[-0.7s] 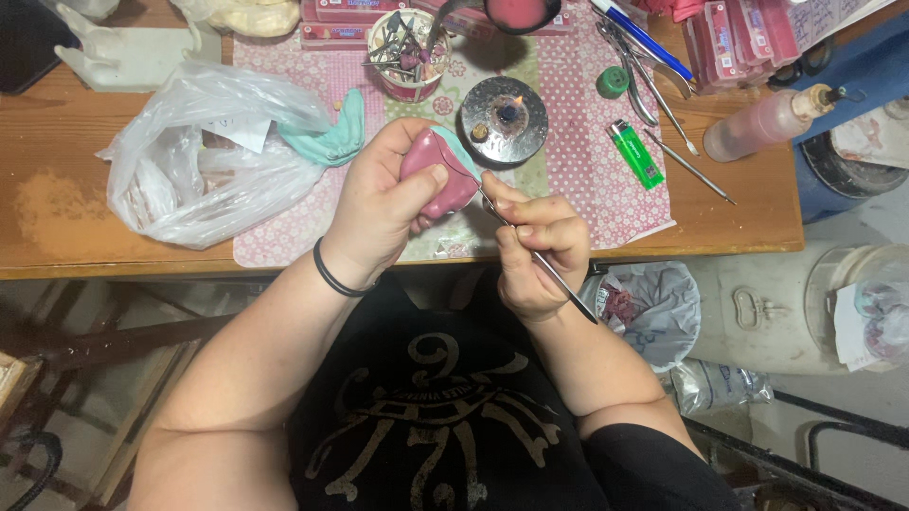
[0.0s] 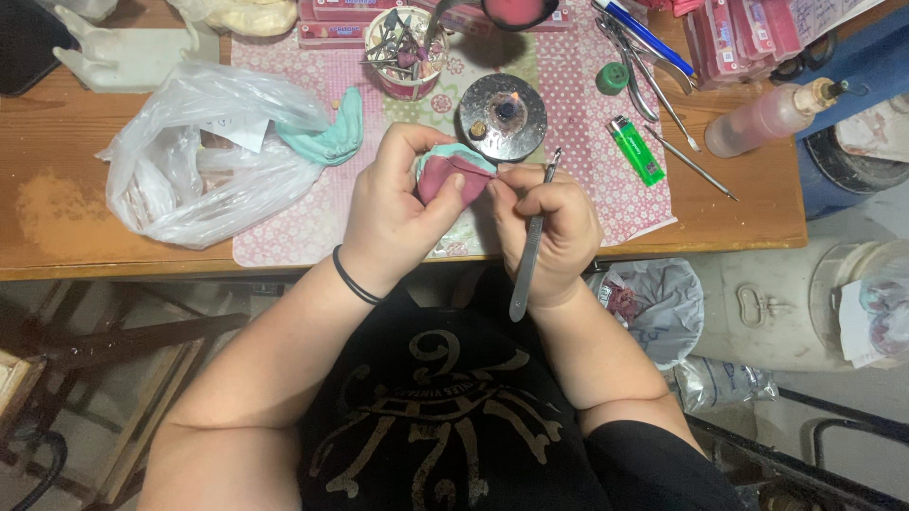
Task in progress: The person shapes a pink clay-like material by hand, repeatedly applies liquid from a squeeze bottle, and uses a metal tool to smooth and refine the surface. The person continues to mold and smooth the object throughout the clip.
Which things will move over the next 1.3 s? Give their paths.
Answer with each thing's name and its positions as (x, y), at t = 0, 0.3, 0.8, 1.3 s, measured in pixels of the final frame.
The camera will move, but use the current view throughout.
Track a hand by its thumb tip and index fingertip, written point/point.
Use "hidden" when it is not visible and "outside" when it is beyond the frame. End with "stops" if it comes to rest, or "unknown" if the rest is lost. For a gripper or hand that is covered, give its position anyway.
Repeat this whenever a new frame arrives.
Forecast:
teal dental cast with pink wax: (453, 172) (466, 186) (459, 188) (458, 195)
metal wax knife: (533, 238) (549, 241) (602, 241) (536, 247)
left hand: (455, 177)/(445, 145) (472, 192)/(472, 157) (461, 184)/(464, 151) (478, 203)/(481, 170)
right hand: (491, 182)/(519, 212) (508, 186)/(537, 216) (573, 178)/(591, 198) (487, 197)/(514, 226)

